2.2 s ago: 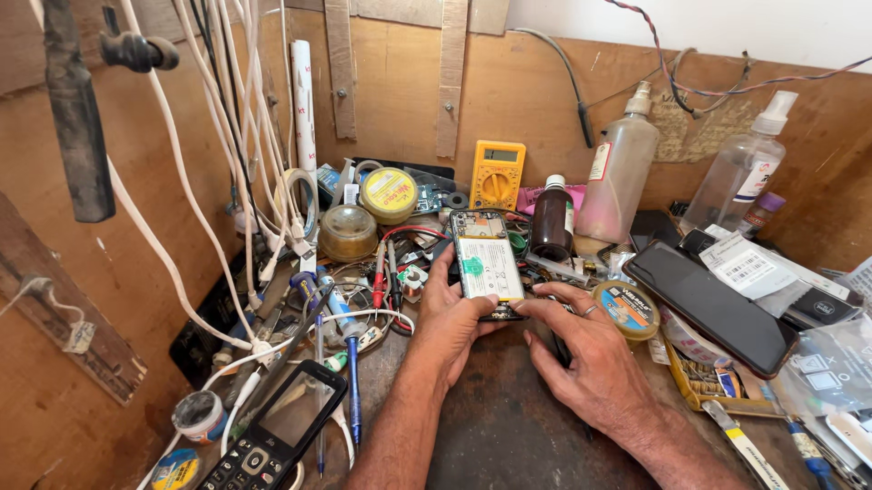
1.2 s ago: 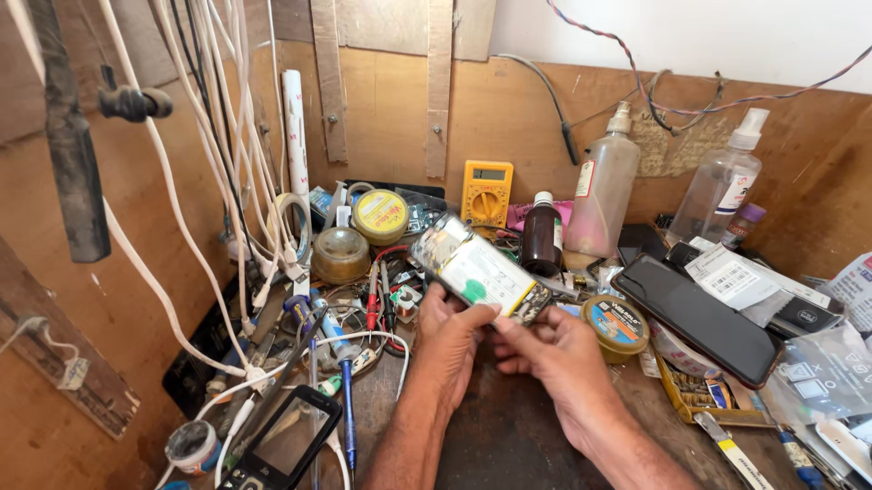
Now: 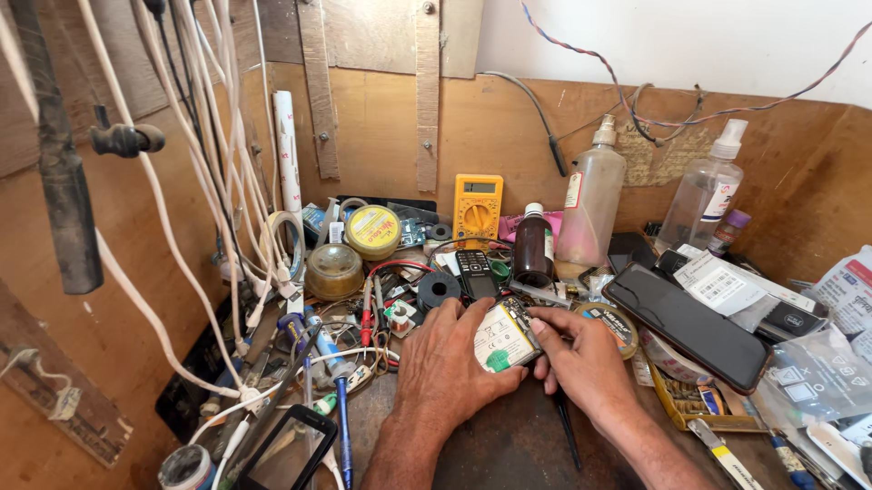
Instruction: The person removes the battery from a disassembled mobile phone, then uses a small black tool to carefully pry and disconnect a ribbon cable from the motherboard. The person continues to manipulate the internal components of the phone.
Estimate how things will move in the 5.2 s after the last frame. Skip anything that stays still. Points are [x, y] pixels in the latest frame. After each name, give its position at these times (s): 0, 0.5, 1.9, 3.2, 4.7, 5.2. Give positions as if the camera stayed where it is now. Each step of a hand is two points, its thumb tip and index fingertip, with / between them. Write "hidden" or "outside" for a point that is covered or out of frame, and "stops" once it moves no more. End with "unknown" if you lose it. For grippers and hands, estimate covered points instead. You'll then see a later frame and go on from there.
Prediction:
opened smartphone chassis: [493, 343] [490, 341] [488, 344] [487, 336] [491, 334] [497, 283]
white phone battery with green sticker: [500, 339] [494, 337] [495, 339] [493, 332] [497, 331] [513, 285]
left hand: [516, 379]/[487, 303] [509, 374]/[476, 302] [506, 372]/[474, 302] [509, 370]/[469, 300] [515, 366]/[481, 295] [426, 283]/[417, 260]
right hand: [534, 326]/[529, 315] [535, 325]/[528, 315] [532, 317]/[527, 315] [517, 303]/[511, 318] [531, 301]/[513, 316] [566, 292]/[550, 291]

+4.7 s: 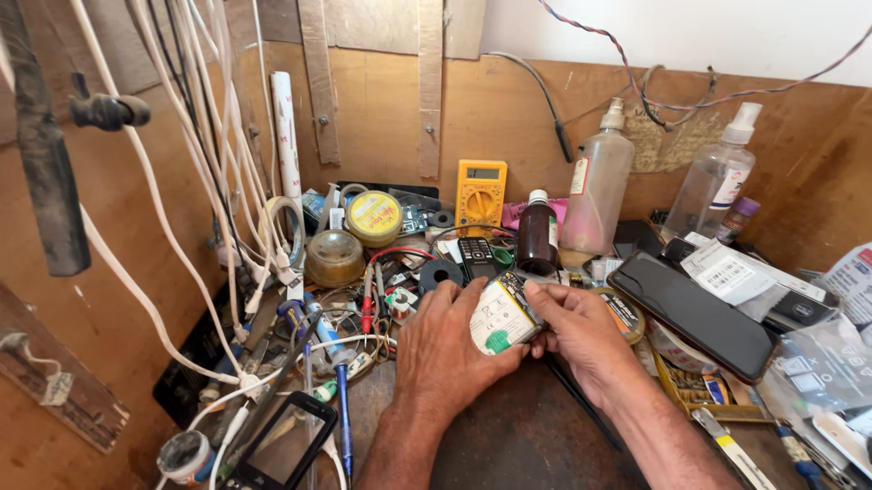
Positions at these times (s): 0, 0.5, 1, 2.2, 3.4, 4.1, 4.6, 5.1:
opened smartphone chassis: [493, 321] [499, 270] [448, 296] [472, 317] [479, 310] [479, 299] [458, 286] [464, 289]
white phone battery with green sticker: [499, 318] [516, 272] [455, 299] [476, 312] [608, 293] [599, 302] stops
left hand: [517, 354]/[483, 282] [427, 269]/[418, 246] [387, 281]/[448, 254] [422, 279]/[478, 273] [435, 273]/[483, 282] [491, 315]/[474, 281] [469, 296]/[454, 268] [473, 297]/[457, 267]
right hand: [534, 288]/[516, 303] [570, 279]/[553, 279] [518, 304]/[498, 330] [527, 344]/[517, 323] [631, 287]/[632, 295] [623, 292]/[647, 282] [528, 347]/[523, 316] [521, 352]/[514, 316]

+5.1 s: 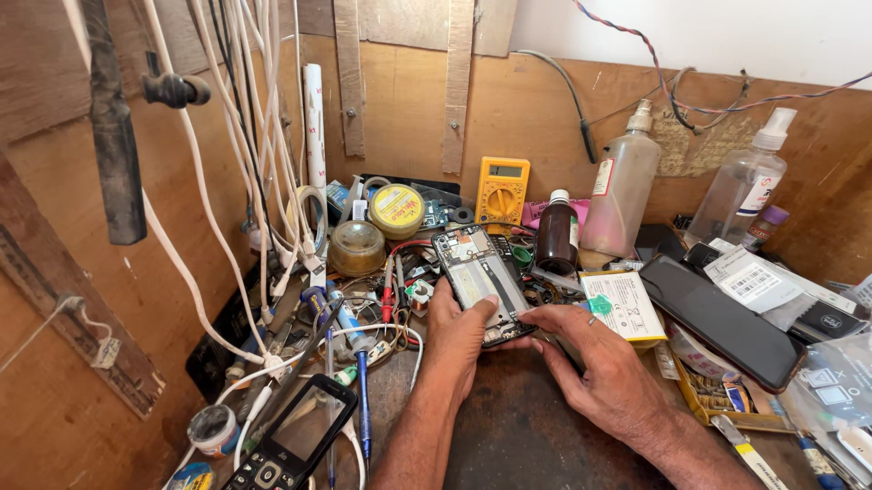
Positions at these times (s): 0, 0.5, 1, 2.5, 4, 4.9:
opened smartphone chassis: [484, 284] [486, 284] [484, 286] [489, 283] [487, 289] [484, 307]
black tweezers: [568, 359] [568, 359] [568, 359] [568, 359] [568, 359] [600, 370]
left hand: [493, 293]/[477, 263] [494, 299]/[478, 273] [492, 299]/[480, 272] [498, 306]/[482, 269] [514, 316]/[473, 265] [474, 288]/[461, 267]
right hand: [540, 349]/[534, 313] [538, 356]/[530, 321] [532, 367]/[521, 329] [530, 327]/[536, 313] [586, 318]/[632, 278] [594, 384]/[620, 386]

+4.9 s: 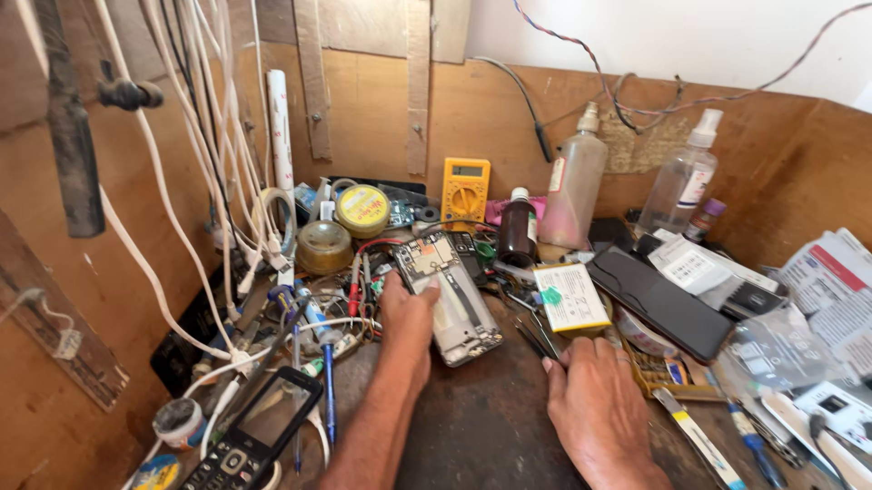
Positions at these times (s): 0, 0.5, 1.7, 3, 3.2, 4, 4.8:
opened smartphone chassis: [447, 298] [428, 289] [432, 365] [440, 370] [440, 371] stops
black tweezers: [544, 346] [529, 309] [510, 299] [552, 302] [552, 302] [522, 288] [491, 288]
left hand: [436, 280]/[425, 261] [420, 297]/[391, 274] [456, 326]/[449, 308] [453, 303]/[453, 306] [457, 307]/[455, 305] stops
right hand: [548, 364]/[572, 366] [528, 317]/[532, 331] [508, 311]/[509, 310] [539, 302]/[535, 295] [551, 296]/[541, 297] [522, 301]/[508, 317] [467, 304]/[478, 314]

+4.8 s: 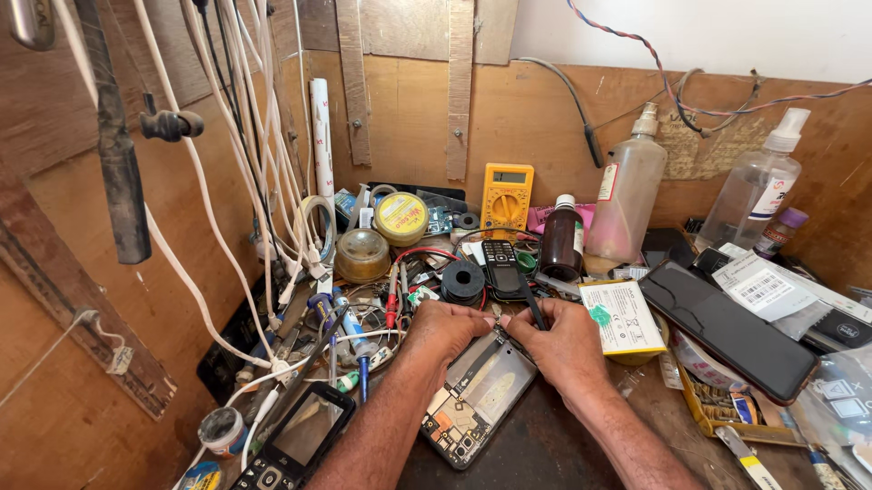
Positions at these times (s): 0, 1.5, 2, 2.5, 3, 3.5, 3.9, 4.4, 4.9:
black tweezers: [533, 305] [538, 304] [538, 304] [539, 304] [535, 303] [539, 303] [536, 302] [569, 290] [579, 330]
right hand: [506, 321]/[518, 331] [507, 321]/[523, 335] [507, 322]/[522, 337] [507, 321]/[521, 336] [507, 325]/[520, 337] [508, 322]/[524, 335] [506, 323]/[521, 335] [544, 293]/[537, 314] [620, 283]/[575, 316]

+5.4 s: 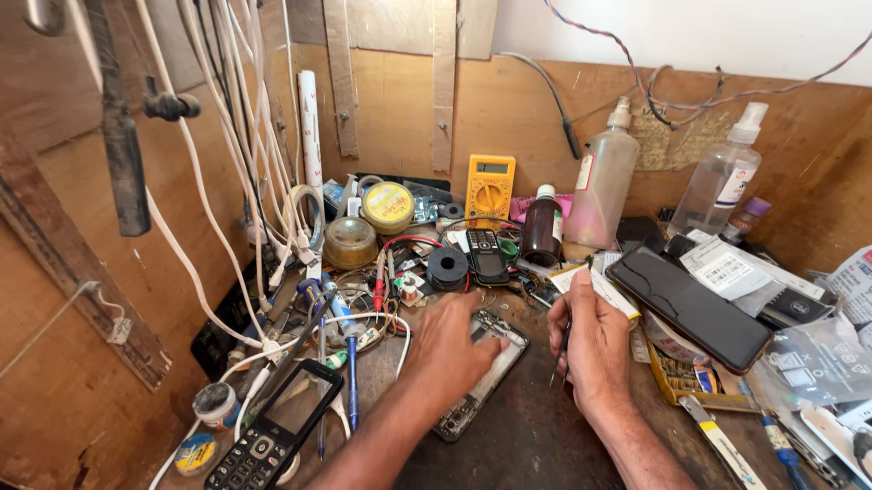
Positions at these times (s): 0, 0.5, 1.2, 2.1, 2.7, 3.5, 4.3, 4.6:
black tweezers: [564, 340] [565, 345] [505, 295] [506, 295] [509, 295] [539, 291] [539, 291] [524, 292]
left hand: [507, 346]/[480, 291] [498, 354]/[471, 304] [474, 342]/[464, 312] [480, 309]/[472, 311] [484, 310]/[471, 317] [474, 311]/[455, 301] [485, 311]/[465, 311] [481, 313]/[469, 315]
right hand: [585, 277]/[556, 318] [571, 274]/[554, 308] [488, 312]/[503, 311] [487, 303]/[497, 312] [489, 304]/[500, 314] [521, 297]/[524, 297] [515, 301]/[516, 310] [499, 306]/[502, 314]

